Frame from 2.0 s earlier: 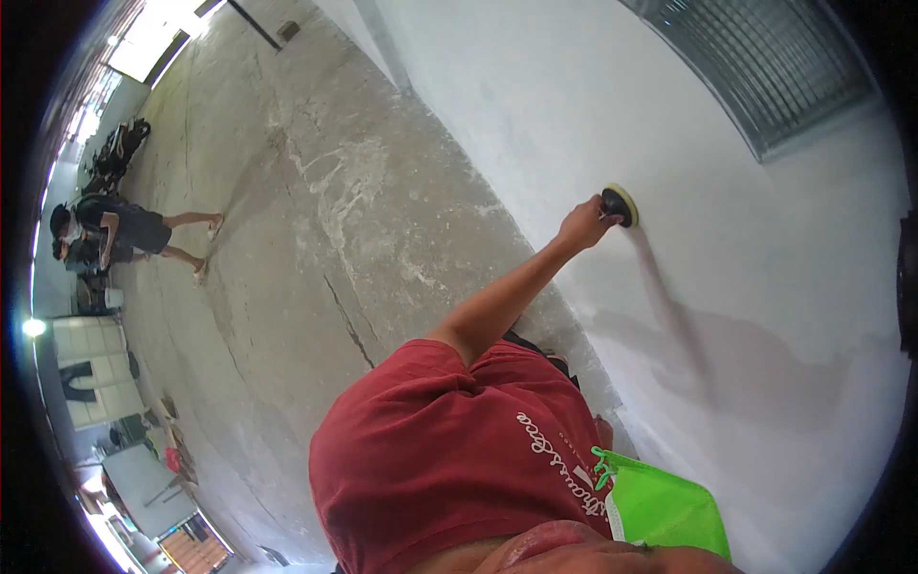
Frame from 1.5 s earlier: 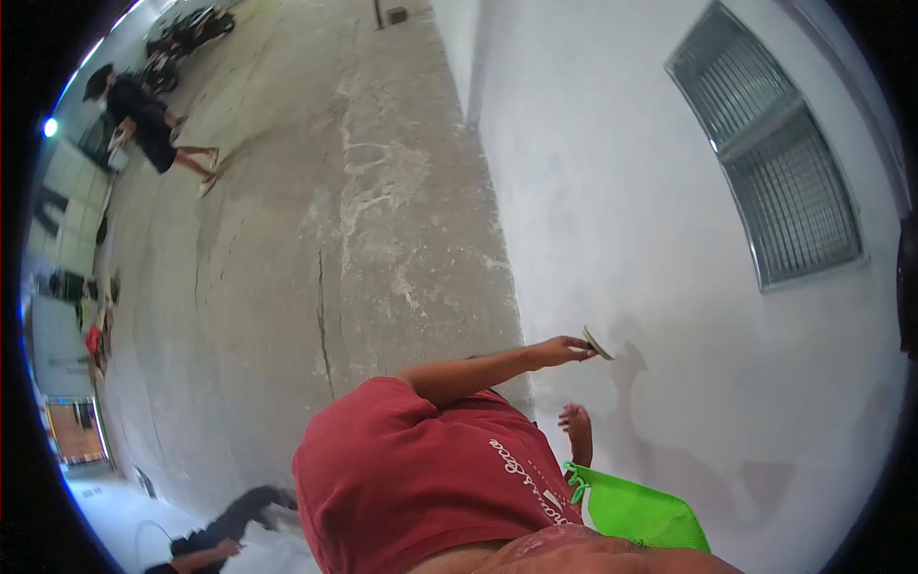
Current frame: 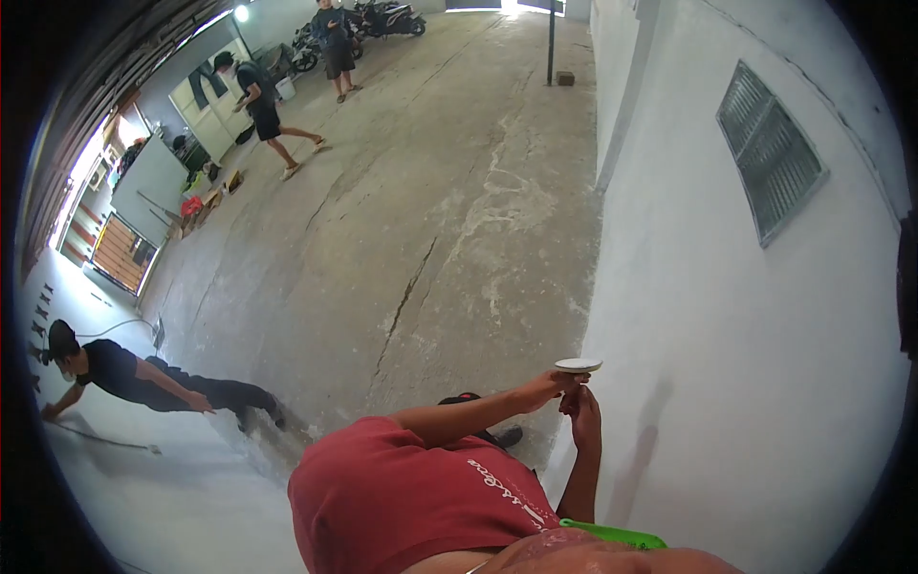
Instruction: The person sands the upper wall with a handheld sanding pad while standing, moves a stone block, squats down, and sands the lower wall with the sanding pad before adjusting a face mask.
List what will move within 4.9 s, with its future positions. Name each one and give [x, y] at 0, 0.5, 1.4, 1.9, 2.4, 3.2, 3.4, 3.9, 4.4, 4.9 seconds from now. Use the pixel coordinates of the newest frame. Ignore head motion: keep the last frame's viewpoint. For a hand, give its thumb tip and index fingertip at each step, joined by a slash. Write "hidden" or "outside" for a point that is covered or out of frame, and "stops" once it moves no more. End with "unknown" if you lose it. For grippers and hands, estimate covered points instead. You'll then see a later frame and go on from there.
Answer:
round black and yellow sanding pad: [578, 366] [607, 385] [674, 331] [678, 323] [679, 270] [667, 165] [665, 147] [656, 120] [644, 93] [641, 92]
left hand: [579, 379]/[589, 378] [595, 400]/[600, 391] [514, 261]/[517, 266] [512, 240]/[515, 247] [517, 207]/[517, 215] [510, 141]/[510, 149] [510, 122]/[510, 129] [524, 85]/[524, 92] [537, 66]/[536, 73] [541, 62]/[542, 68]
right hand: [585, 387]/[568, 393] [591, 399]/[585, 394] [666, 326]/[661, 323] [675, 313]/[669, 320] [670, 260]/[670, 274] [657, 158]/[660, 167] [655, 143]/[657, 150] [648, 117]/[650, 123] [637, 93]/[640, 96] [638, 92]/[639, 92]

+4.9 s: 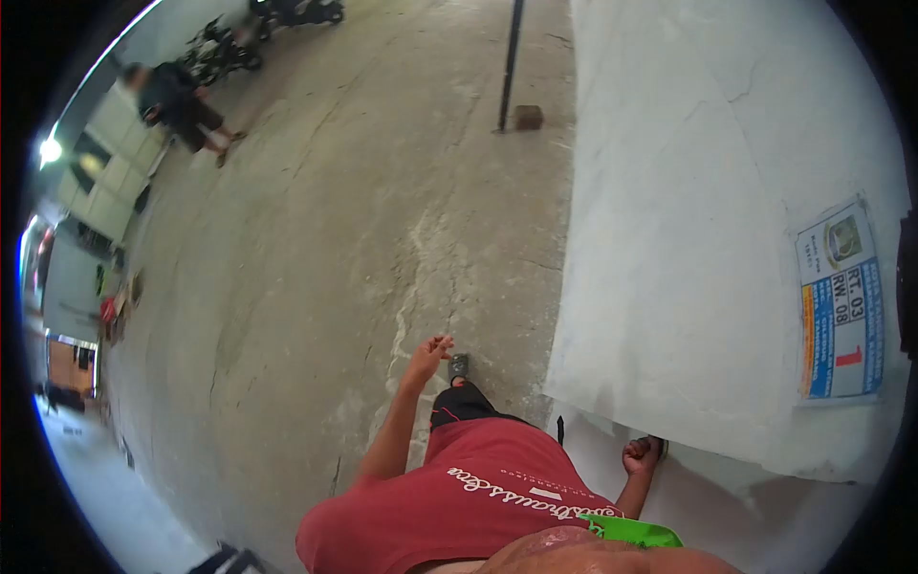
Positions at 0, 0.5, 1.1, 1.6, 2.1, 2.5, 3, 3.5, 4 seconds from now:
round black and yellow sanding pad: [656, 446] [599, 396] [623, 115] [619, 83] [600, 65] [580, 72] [561, 115] [543, 112] [562, 93]
dark brown stone block: [528, 118] [528, 118] [528, 118] [528, 118] [528, 118] [528, 118] [528, 118] [527, 117] [545, 93]
left hand: [446, 337]/[450, 339] [512, 179]/[513, 186] [546, 92]/[545, 99] [533, 46]/[531, 51] [549, 44]/[545, 44] [535, 72]/[530, 75] [520, 99]/[511, 105] [518, 105]/[515, 114] [534, 79]/[533, 85]
right hand: [651, 434]/[650, 449] [594, 382]/[591, 391] [614, 115]/[616, 120] [610, 83]/[611, 85] [594, 65]/[595, 68] [576, 72]/[576, 74] [556, 113]/[558, 119] [538, 109]/[540, 114] [556, 90]/[560, 95]

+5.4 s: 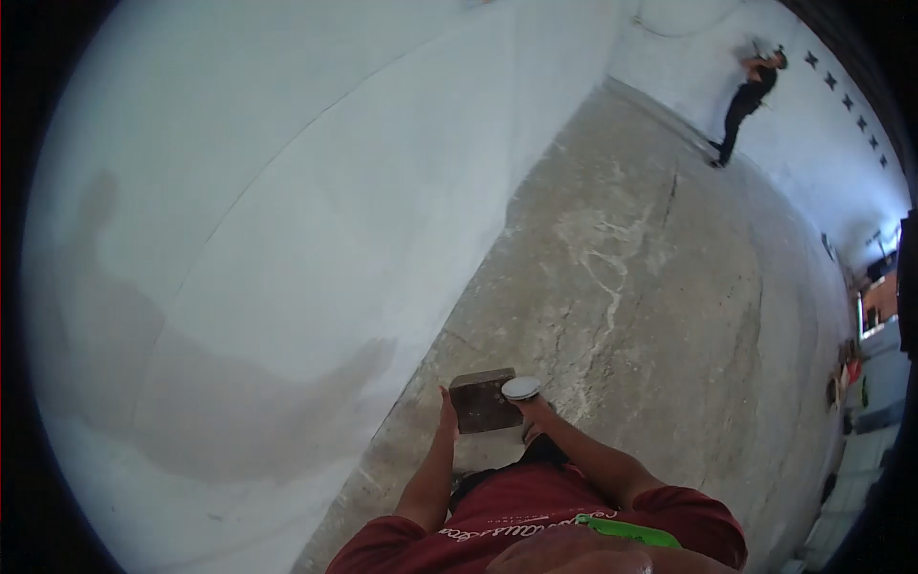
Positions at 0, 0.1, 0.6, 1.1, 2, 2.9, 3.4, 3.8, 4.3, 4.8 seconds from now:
round black and yellow sanding pad: [521, 389] [550, 377] [639, 308] [661, 227] [603, 166] [571, 233] [575, 271] [549, 244] [509, 243] [504, 229]
dark brown stone block: [483, 400] [509, 384] [608, 299] [628, 216] [589, 189] [567, 255] [567, 284] [568, 281] hidden hidden
left hand: [433, 390]/[461, 390] [468, 362]/[494, 366] [588, 271]/[606, 285] [606, 192]/[621, 201] [565, 192]/[572, 196] [553, 262]/[555, 283] [558, 292]/[552, 297] [565, 272]/[560, 280] [578, 278]/[573, 288] [582, 298]/[582, 304]
right hand: [501, 403]/[502, 387] [534, 384]/[536, 372] [628, 309]/[633, 300] [651, 225]/[657, 224] [603, 171]/[599, 173] [569, 236]/[572, 240] [573, 274]/[574, 274] [556, 244]/[559, 246] [516, 243]/[517, 245] [513, 229]/[511, 231]

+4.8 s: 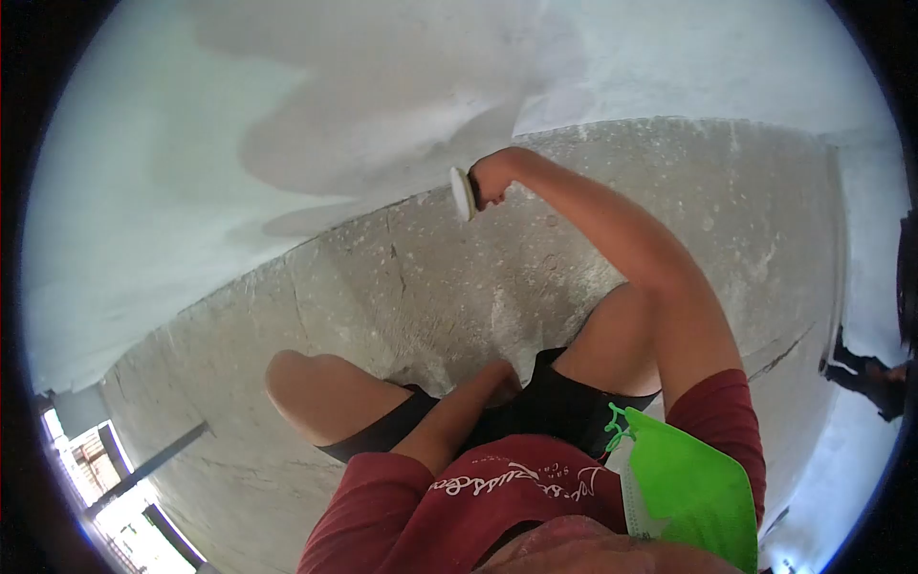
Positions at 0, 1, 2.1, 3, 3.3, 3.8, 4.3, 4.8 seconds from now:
round black and yellow sanding pad: [463, 194] [450, 201] [377, 203] [397, 95] [373, 100] [393, 107] [397, 83] [384, 62]
left hand: [515, 395]/[508, 397] [534, 369]/[522, 368] [520, 281]/[503, 279] [412, 290]/[406, 272] [435, 272]/[425, 257] [416, 275]/[405, 260] [426, 277]/[415, 261] [426, 276]/[416, 259]
right hand: [479, 213]/[481, 208] [479, 212]/[470, 198] [396, 230]/[394, 205] [385, 103]/[399, 140] [362, 105]/[383, 147] [379, 116]/[416, 144] [390, 98]/[426, 130] [380, 77]/[410, 113]

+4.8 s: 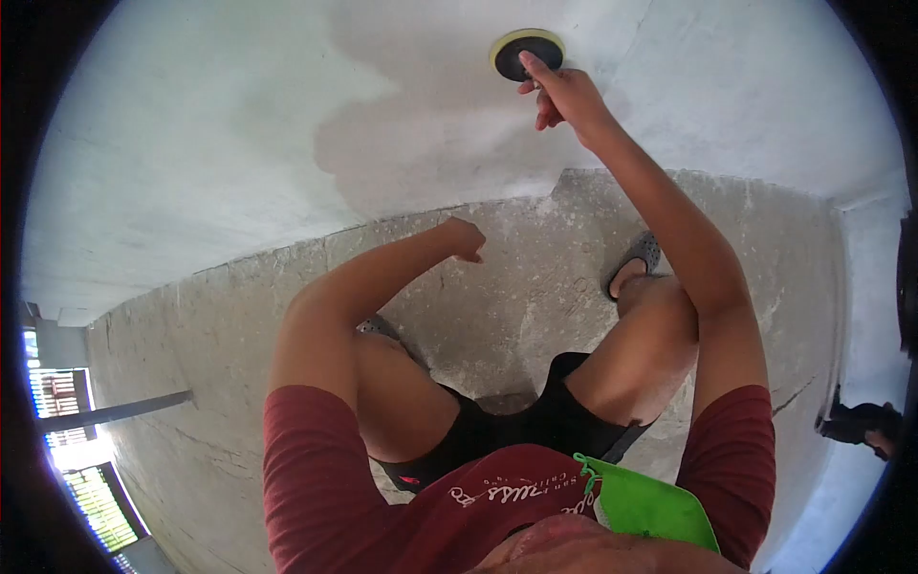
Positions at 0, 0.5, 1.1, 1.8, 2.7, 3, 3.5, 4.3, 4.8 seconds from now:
round black and yellow sanding pad: [526, 56] [520, 79] [540, 77] [538, 99] [521, 105] [505, 126] [528, 94] [559, 113] [549, 96]
left hand: [479, 265]/[471, 250] [477, 266]/[472, 250] [477, 260]/[474, 242] [475, 266]/[473, 249] [490, 256]/[485, 239] [507, 246]/[503, 239] [537, 138]/[537, 132] [542, 134]/[550, 132] [556, 134]/[556, 140]
right hand: [528, 62]/[528, 99] [519, 84]/[529, 116] [533, 78]/[542, 112] [527, 102]/[543, 132] [517, 123]/[509, 137] [511, 152]/[505, 146] [534, 128]/[523, 115] [564, 140]/[557, 136] [542, 127]/[542, 123]

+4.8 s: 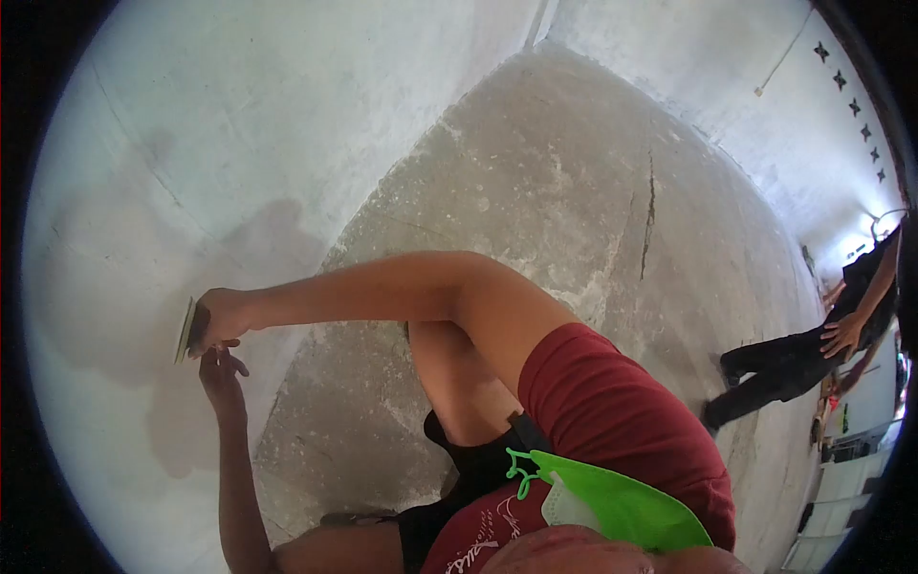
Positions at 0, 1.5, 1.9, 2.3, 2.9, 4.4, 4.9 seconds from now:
round black and yellow sanding pad: [189, 329] [163, 350] [159, 353] [161, 355] [163, 346] [161, 307] [152, 296]
left hand: [218, 343]/[228, 340] [181, 362]/[207, 367] [180, 366]/[207, 368] [188, 354]/[211, 356] [188, 356]/[214, 366] [179, 346]/[209, 367] [318, 415]/[307, 416]
right hand: [202, 359]/[204, 350] [182, 364]/[180, 372] [177, 366]/[176, 373] [179, 371]/[173, 370] [179, 360]/[192, 367] [192, 328]/[170, 329] [169, 320]/[156, 305]

